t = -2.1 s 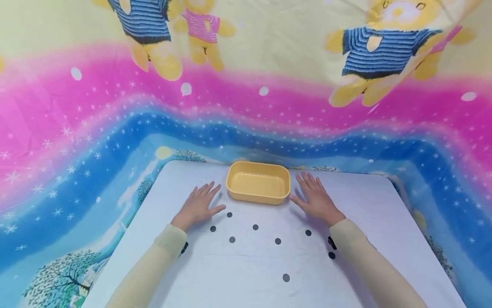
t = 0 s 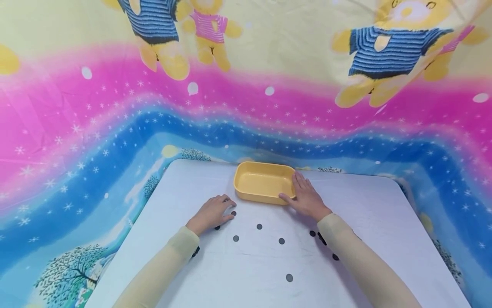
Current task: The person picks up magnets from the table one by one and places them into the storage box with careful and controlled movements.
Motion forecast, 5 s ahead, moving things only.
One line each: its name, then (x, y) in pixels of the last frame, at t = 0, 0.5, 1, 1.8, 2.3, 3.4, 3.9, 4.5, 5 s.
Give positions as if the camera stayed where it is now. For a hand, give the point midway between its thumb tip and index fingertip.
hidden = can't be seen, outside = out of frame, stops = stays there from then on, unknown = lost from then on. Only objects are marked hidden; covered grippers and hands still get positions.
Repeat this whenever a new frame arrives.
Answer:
round black magnet: (234, 214) (234, 213) (234, 213) (245, 188) (254, 185) (263, 189) stops
left hand: (237, 212) (237, 215) (237, 214) (248, 189) (256, 186) (266, 189) (266, 191) (265, 190) (264, 183)

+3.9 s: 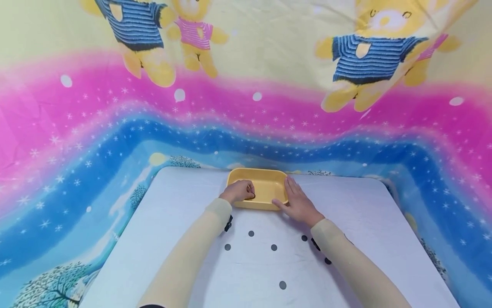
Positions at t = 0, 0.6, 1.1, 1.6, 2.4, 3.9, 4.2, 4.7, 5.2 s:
left hand: (256, 196) (256, 195) (254, 188) (241, 192) (215, 216) (209, 237) (210, 236) (211, 236) (214, 231)

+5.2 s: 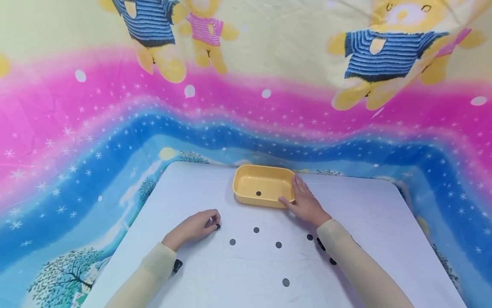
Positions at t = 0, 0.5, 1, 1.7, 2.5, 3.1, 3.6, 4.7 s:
round black magnet: (218, 226) (225, 215) (238, 198) (252, 186) (260, 185) stops
left hand: (220, 227) (227, 215) (241, 199) (255, 186) (263, 184) (263, 186) (262, 188) (263, 184)

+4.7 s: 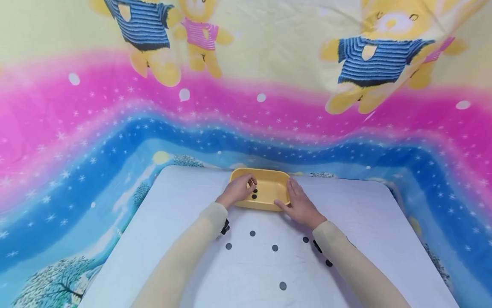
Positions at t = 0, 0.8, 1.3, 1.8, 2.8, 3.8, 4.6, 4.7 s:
round black magnet: (228, 246) (228, 246) (228, 246) (228, 246) (228, 246) (228, 247) (232, 233) (232, 231)
left hand: (258, 187) (238, 206) (233, 229) (233, 243) (232, 247) (232, 248) (234, 235) (235, 231)

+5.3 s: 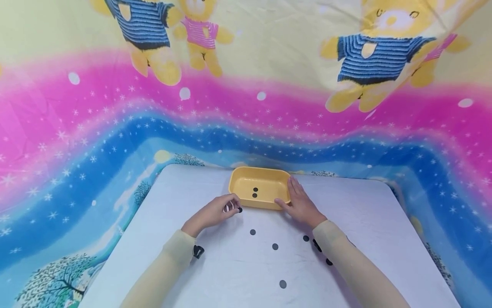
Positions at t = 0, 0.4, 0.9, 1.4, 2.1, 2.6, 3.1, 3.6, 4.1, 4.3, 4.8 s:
round black magnet: (239, 210) (245, 202) (250, 192) (254, 189) (261, 191) (263, 194) (262, 197) stops
left hand: (242, 210) (248, 202) (253, 192) (258, 190) (264, 190) (266, 193) (265, 196) (265, 196) (265, 195) stops

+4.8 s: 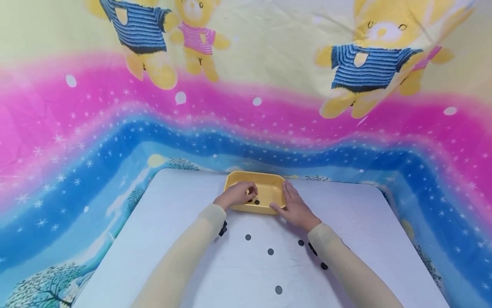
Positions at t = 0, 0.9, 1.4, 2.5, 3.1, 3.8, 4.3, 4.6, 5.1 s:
round black magnet: (248, 237) (248, 237) (248, 237) (248, 237) (248, 237) (247, 239) (246, 233) (245, 224) (244, 208)
left hand: (259, 196) (250, 207) (250, 224) (251, 240) (251, 239) (251, 240) (249, 234) (248, 224) (246, 208)

